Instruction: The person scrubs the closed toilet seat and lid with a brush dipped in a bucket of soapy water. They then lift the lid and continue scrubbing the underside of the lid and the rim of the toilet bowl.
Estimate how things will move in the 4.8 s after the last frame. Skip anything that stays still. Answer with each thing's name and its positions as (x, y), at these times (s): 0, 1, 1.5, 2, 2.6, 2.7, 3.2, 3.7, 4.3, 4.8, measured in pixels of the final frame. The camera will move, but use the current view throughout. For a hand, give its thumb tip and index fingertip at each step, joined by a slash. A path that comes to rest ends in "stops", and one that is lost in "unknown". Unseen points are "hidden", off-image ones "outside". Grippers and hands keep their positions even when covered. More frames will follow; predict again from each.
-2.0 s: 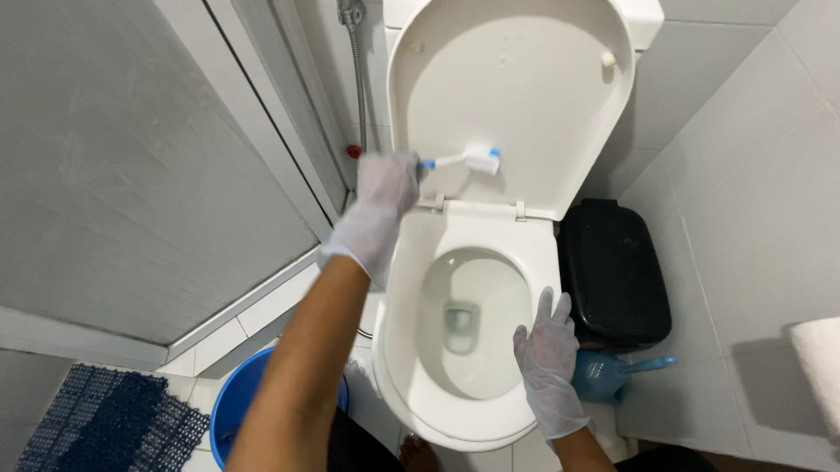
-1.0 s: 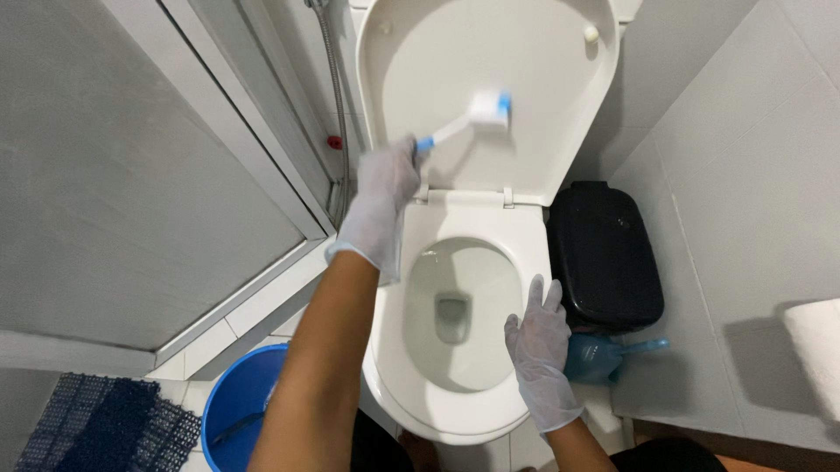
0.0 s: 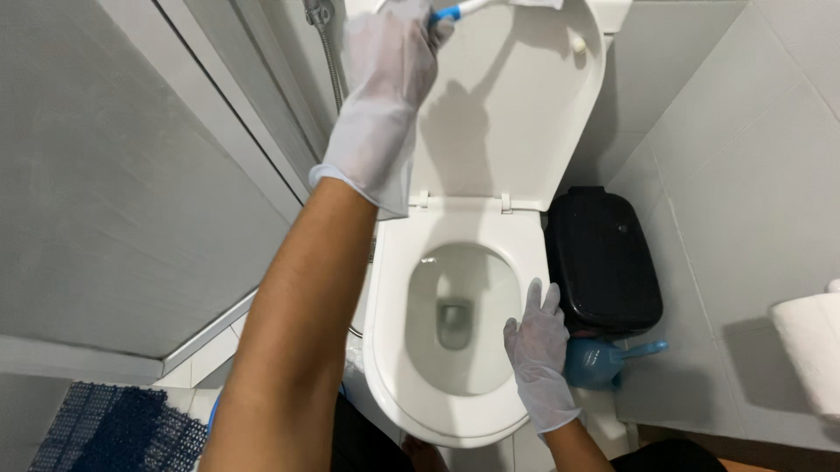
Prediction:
white and blue scrub brush: (472, 5) (469, 194) (489, 15) (475, 192) (494, 46) (497, 25) (511, 119) (490, 175) (484, 134) (485, 183)
left hand: (445, 16)/(420, 40) (450, 198)/(443, 208) (462, 30)/(435, 54) (457, 195)/(444, 207) (461, 61)/(436, 77) (462, 36)/(435, 57) (486, 142)/(470, 159) (477, 173)/(454, 189) (456, 147)/(441, 157) (470, 182)/(449, 192)

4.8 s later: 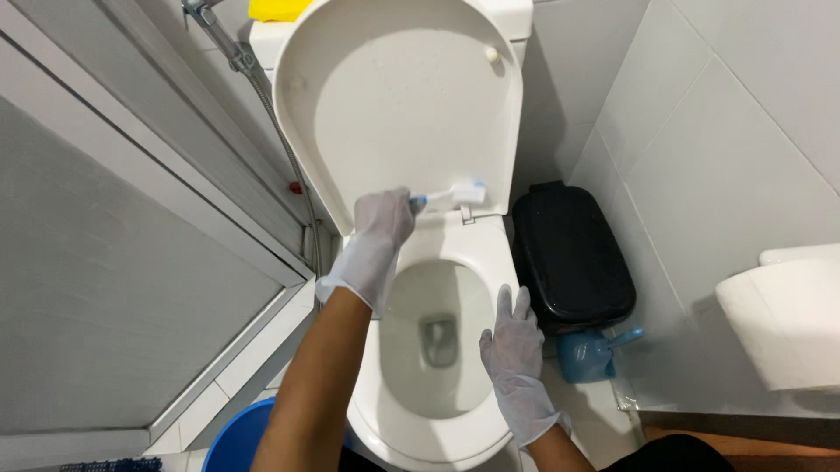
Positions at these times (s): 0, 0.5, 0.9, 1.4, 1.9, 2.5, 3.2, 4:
white and blue scrub brush: (437, 197) (455, 111) (471, 204) (459, 216) (454, 203) (456, 120) (458, 97) (418, 93)
left hand: (421, 199)/(404, 211) (433, 139)/(417, 158) (455, 219)/(448, 238) (446, 220)/(434, 231) (437, 207)/(426, 220) (434, 134)/(412, 149) (440, 125)/(434, 152) (394, 111)/(381, 134)

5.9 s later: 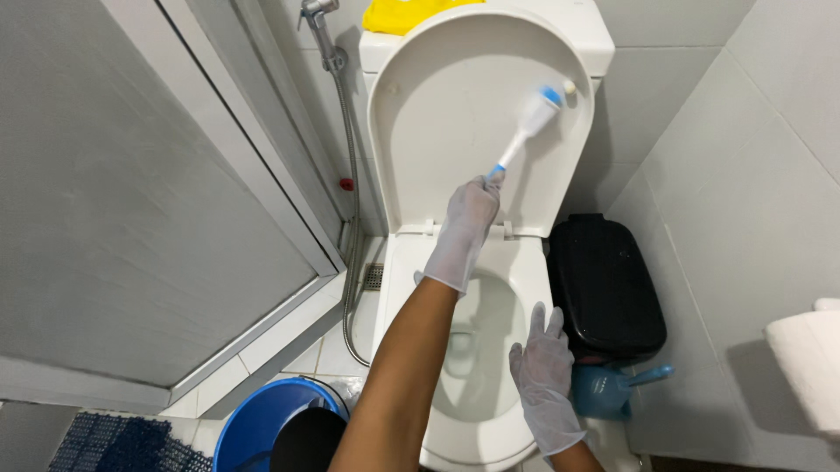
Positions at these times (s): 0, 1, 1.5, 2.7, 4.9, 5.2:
white and blue scrub brush: (511, 151) (465, 139) (470, 139) (519, 143) (522, 103) (521, 116)
left hand: (488, 176)/(488, 188) (455, 179)/(456, 178) (457, 181)/(464, 175) (492, 179)/(503, 175) (512, 135)/(512, 154) (502, 135)/(489, 159)

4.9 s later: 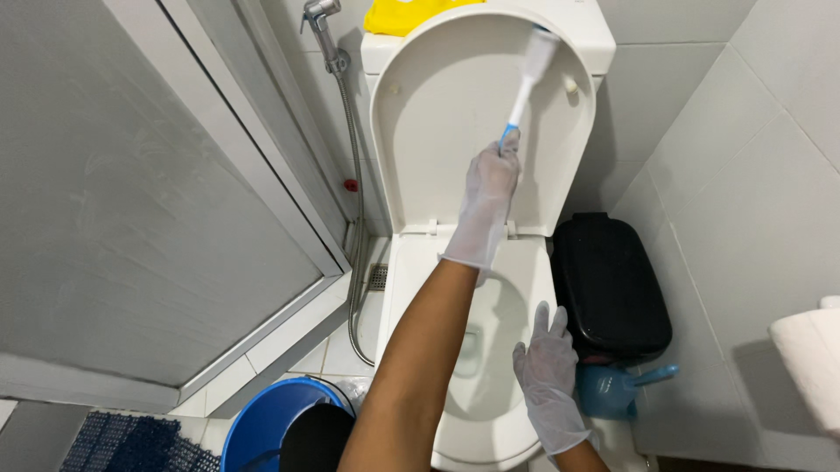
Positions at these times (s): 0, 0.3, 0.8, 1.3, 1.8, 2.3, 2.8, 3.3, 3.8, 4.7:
white and blue scrub brush: (520, 104) (519, 117) (422, 126) (502, 145) (451, 104) (498, 129) (521, 155) (512, 202) (512, 215) (500, 233)
left hand: (510, 136)/(510, 155) (499, 137)/(487, 161) (437, 156)/(443, 160) (488, 166)/(483, 182) (456, 134)/(462, 154) (488, 156)/(480, 174) (503, 165)/(484, 181) (496, 209)/(483, 218) (492, 220)/(484, 225) (481, 245)/(474, 249)

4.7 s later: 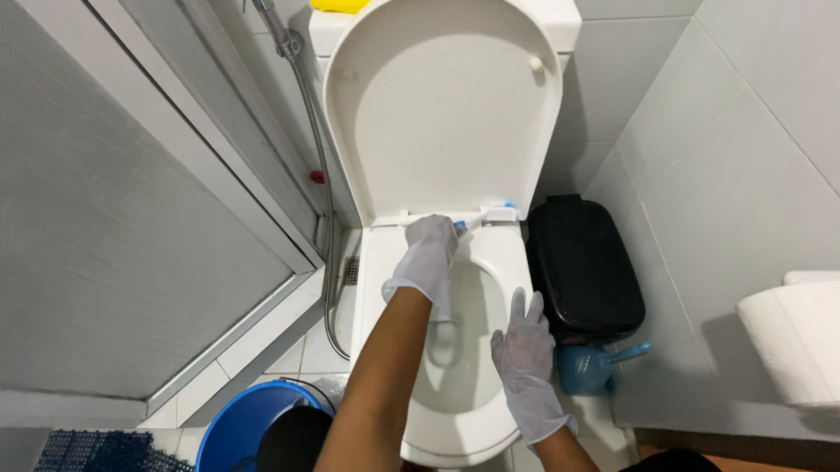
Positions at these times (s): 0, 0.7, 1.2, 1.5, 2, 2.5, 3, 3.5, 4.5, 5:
white and blue scrub brush: (474, 220) (459, 85) (443, 220) (447, 178) (427, 85) (427, 213) (399, 47) (419, 202) (404, 47) (407, 199)
left hand: (454, 234)/(449, 237) (442, 107)/(415, 130) (425, 222)/(415, 231) (431, 185)/(411, 197) (412, 107)/(395, 133) (406, 214)/(394, 222) (377, 70)/(359, 98) (406, 208)/(389, 226) (380, 66)/(359, 92) (388, 200)/(374, 216)

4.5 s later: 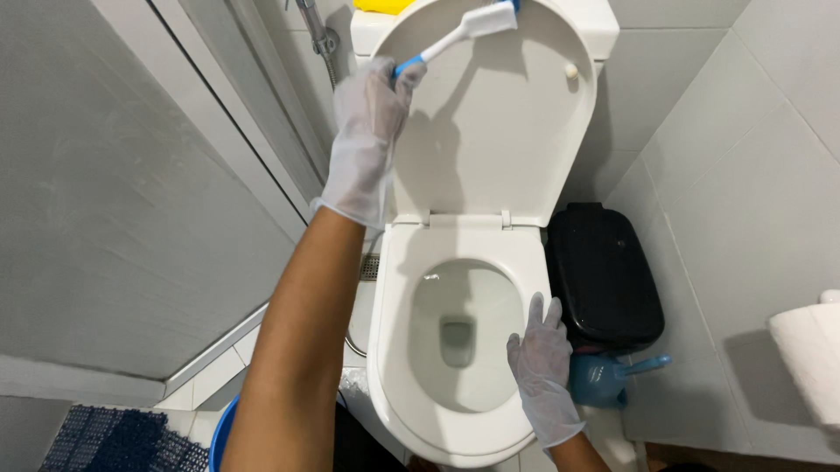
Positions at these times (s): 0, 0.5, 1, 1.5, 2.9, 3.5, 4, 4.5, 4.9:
white and blue scrub brush: (440, 47) (429, 198) (416, 97) (413, 138) (399, 114) (407, 222) (284, 301) (265, 446) (270, 440)
left hand: (415, 65)/(392, 90) (411, 199)/(396, 213) (395, 117)/(371, 131) (393, 155)/(377, 169) (371, 134)/(359, 145) (383, 228)/(375, 238) (265, 332)/(261, 332) outside (273, 458)/(273, 441)
right hand: (514, 339)/(539, 296) (518, 337)/(542, 295) (505, 307)/(550, 276) (513, 303)/(550, 277) (514, 305)/(551, 277) (515, 304)/(550, 278) (513, 304)/(550, 279) (506, 312)/(543, 288) (509, 316)/(538, 289)

